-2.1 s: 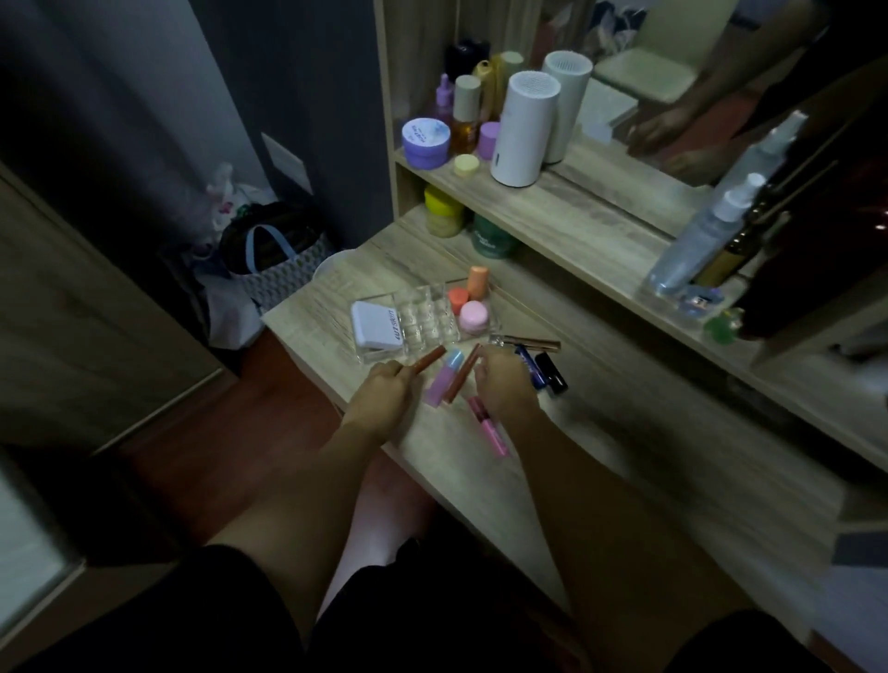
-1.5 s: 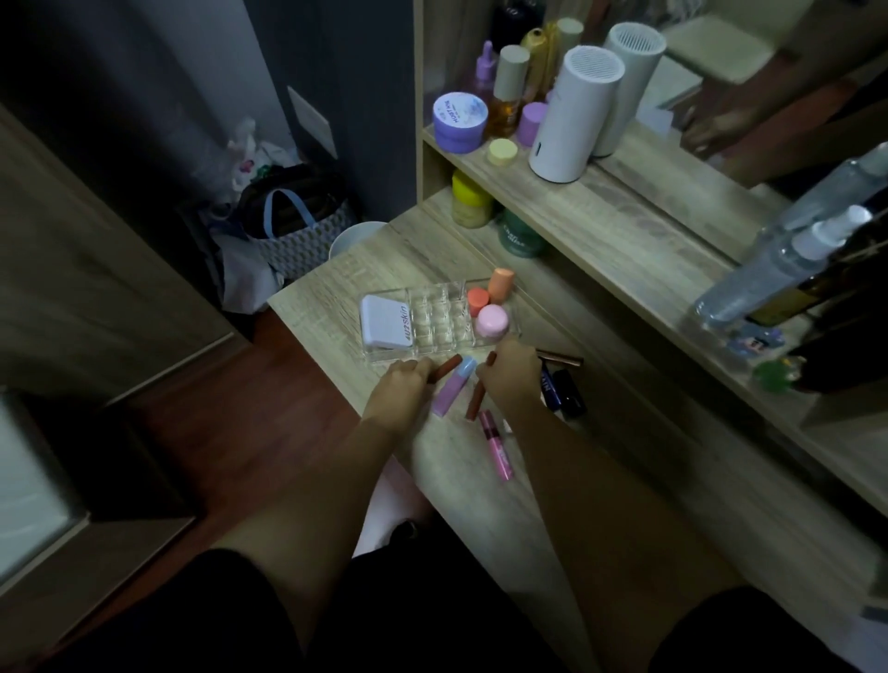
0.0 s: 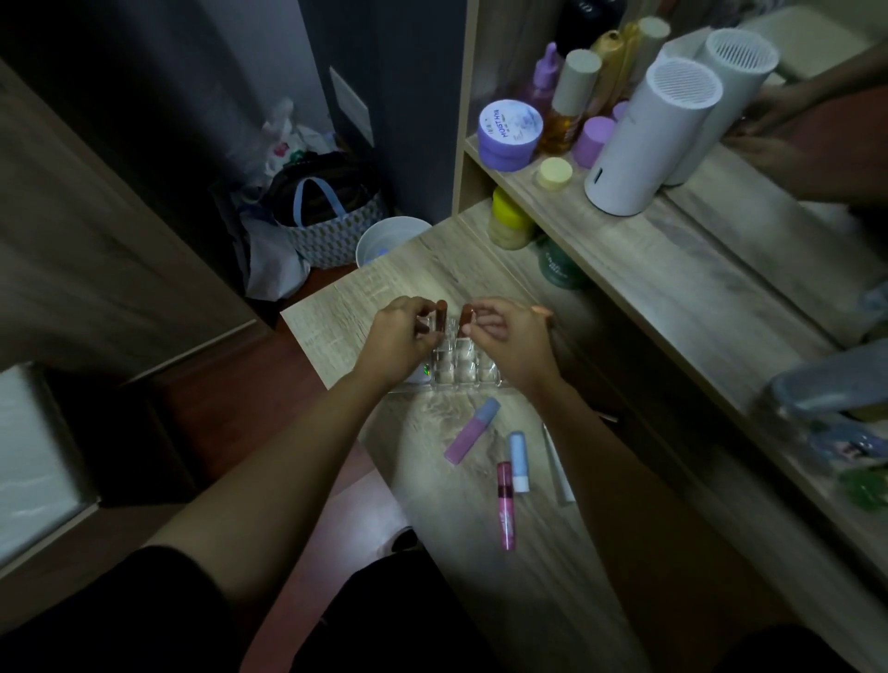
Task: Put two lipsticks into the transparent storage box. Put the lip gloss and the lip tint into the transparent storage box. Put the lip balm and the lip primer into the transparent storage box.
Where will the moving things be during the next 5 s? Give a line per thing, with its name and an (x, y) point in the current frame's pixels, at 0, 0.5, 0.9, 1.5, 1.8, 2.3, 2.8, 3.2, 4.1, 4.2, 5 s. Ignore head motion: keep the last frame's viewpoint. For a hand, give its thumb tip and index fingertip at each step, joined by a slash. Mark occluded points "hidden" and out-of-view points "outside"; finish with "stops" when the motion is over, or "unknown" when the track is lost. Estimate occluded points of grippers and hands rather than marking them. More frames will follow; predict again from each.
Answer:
pink lip gloss with blue cap: (472, 430) (472, 430) (482, 418) (437, 360) (423, 345) (440, 347) (441, 344) (441, 336) stops
lip tint with silver cap: hidden hidden (563, 399) (540, 341) (511, 306) (492, 318) (487, 316) stops
hot pink lip balm: (506, 505) (506, 505) (506, 505) (506, 505) (506, 505) (506, 505) (506, 505) (506, 505) (504, 491) (499, 492) (469, 409)
white lip primer tube: (559, 469) (559, 469) (559, 469) (559, 469) (559, 469) (559, 469) (559, 469) (559, 469) (558, 458) (557, 464) (544, 421)
left hand: (437, 335)/(430, 307) (456, 391)/(449, 390) (487, 432)/(470, 421) (434, 359)/(442, 352) (434, 341)/(437, 330) (449, 353)/(437, 333) (444, 356)/(425, 325) (471, 406)/(454, 381) (517, 508)/(492, 486) (505, 513)/(483, 488) (465, 398)/(458, 393)
right hand: (468, 326)/(475, 301) (555, 376)/(550, 362) (580, 408)/(571, 399) (539, 355)/(538, 324) (515, 314)/(517, 295) (495, 328)/(495, 308) (495, 330)/(500, 296) (543, 378)/(548, 343) (573, 486)/(572, 466) (569, 495)/(570, 473) (549, 419)/(556, 388)

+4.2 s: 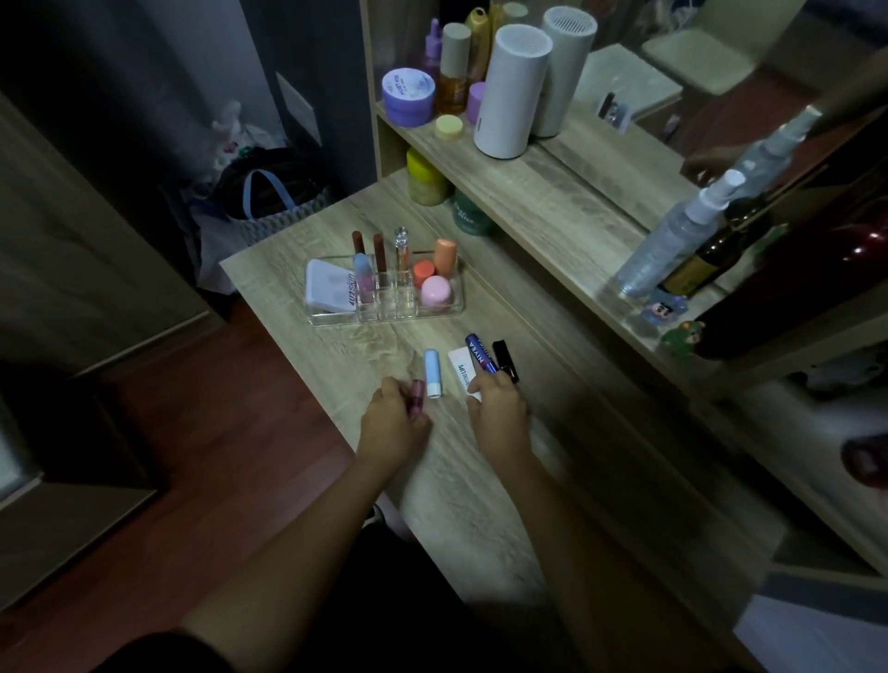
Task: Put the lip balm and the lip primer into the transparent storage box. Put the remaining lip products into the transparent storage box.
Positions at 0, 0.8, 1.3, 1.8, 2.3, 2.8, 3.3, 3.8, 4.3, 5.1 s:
hot pink lip balm: (416, 398) (375, 307) (371, 269) (379, 271) stops
white lip primer tube: (465, 370) (438, 314) (407, 269) (406, 273) (402, 267) stops
light blue lip balm: (433, 373) (433, 373) (433, 373) (433, 373) (433, 373) (430, 372) (425, 369) (352, 284) (366, 300) (366, 299)
dark blue Nivea lip balm: (481, 354) (481, 354) (481, 354) (481, 354) (481, 354) (481, 354) (474, 346) (399, 285) (386, 295) (383, 294)
black lipstick: (505, 361) (505, 361) (505, 361) (505, 361) (505, 361) (505, 361) (505, 361) (505, 361) (505, 361) (497, 344)
left hand: (421, 414)/(403, 396) (370, 296)/(365, 293) (374, 268)/(368, 257) (377, 275)/(368, 268) (375, 268)/(365, 258) (441, 359)/(422, 349) (430, 373)/(413, 358) (362, 291)/(349, 284) (365, 301)/(361, 291) (392, 342)/(388, 344)
right hand: (474, 394)/(477, 379) (442, 313)/(448, 288) (417, 268)/(414, 261) (414, 273)/(413, 268) (421, 270)/(424, 252) (507, 357)/(509, 344) (474, 350)/(478, 331) (394, 298)/(401, 274) (387, 307)/(388, 286) (489, 354)/(506, 336)

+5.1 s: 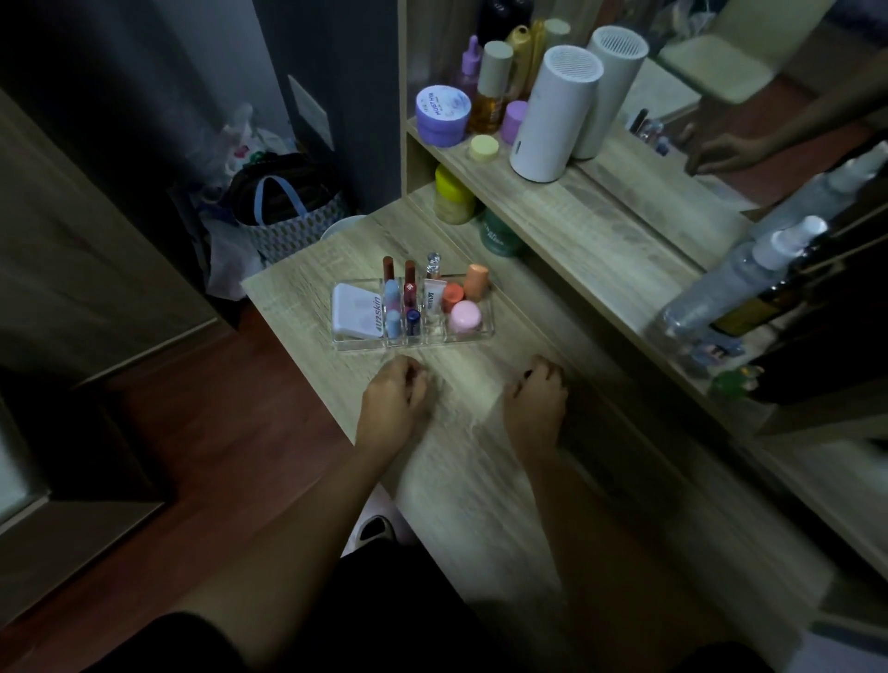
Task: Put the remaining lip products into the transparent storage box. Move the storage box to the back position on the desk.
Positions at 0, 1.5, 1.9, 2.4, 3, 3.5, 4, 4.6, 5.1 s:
brown slim lipstick: (388, 268) (388, 268) (388, 268) (388, 268) (388, 271) (445, 295) (498, 324) (638, 414) (664, 427)
brown slim lipstick: (411, 271) (411, 271) (411, 271) (411, 271) (409, 272) (466, 304) (516, 338) (655, 436) (680, 449)
pink lip gloss with blue cap: (391, 294) (391, 294) (391, 294) (391, 294) (391, 295) (440, 321) (485, 347) (615, 431) (639, 444)
lip tint with silver cap: (433, 266) (433, 266) (433, 266) (433, 266) (433, 266) (492, 304) (543, 350) (681, 456) (704, 469)
hot pink lip balm: (411, 296) (411, 296) (411, 296) (411, 296) (410, 296) (460, 328) (504, 359) (632, 451) (654, 463)
white lip primer tube: (434, 294) (434, 294) (434, 294) (434, 294) (434, 293) (486, 332) (529, 372) (655, 474) (676, 487)
light blue lip balm: (394, 325) (394, 325) (394, 325) (394, 325) (393, 325) (435, 350) (471, 374) (589, 452) (613, 464)
dark blue Nivea lip balm: (413, 321) (413, 321) (413, 321) (413, 321) (413, 322) (456, 355) (492, 385) (610, 470) (633, 483)
black lipstick: (530, 375) (436, 320) (436, 320) (435, 321) (435, 322) (479, 359) (514, 395) (630, 491) (652, 505)
transparent storage box: (412, 311) (412, 311) (412, 311) (412, 311) (412, 312) (458, 341) (498, 375) (618, 463) (642, 477)
left hand: (424, 373)/(419, 375) (430, 411)/(426, 364) (411, 407)/(406, 372) (350, 374)/(324, 358) (379, 351)/(343, 304) (418, 361)/(397, 302) (450, 388)/(453, 322) (556, 453)/(580, 389) (577, 461)/(600, 399)
right hand: (520, 384)/(537, 364) (439, 330)/(444, 313) (439, 331)/(444, 312) (449, 344)/(468, 312) (452, 351)/(490, 293) (493, 390)/(534, 348) (524, 431)/(567, 399) (628, 530)/(669, 526) (653, 544)/(714, 535)

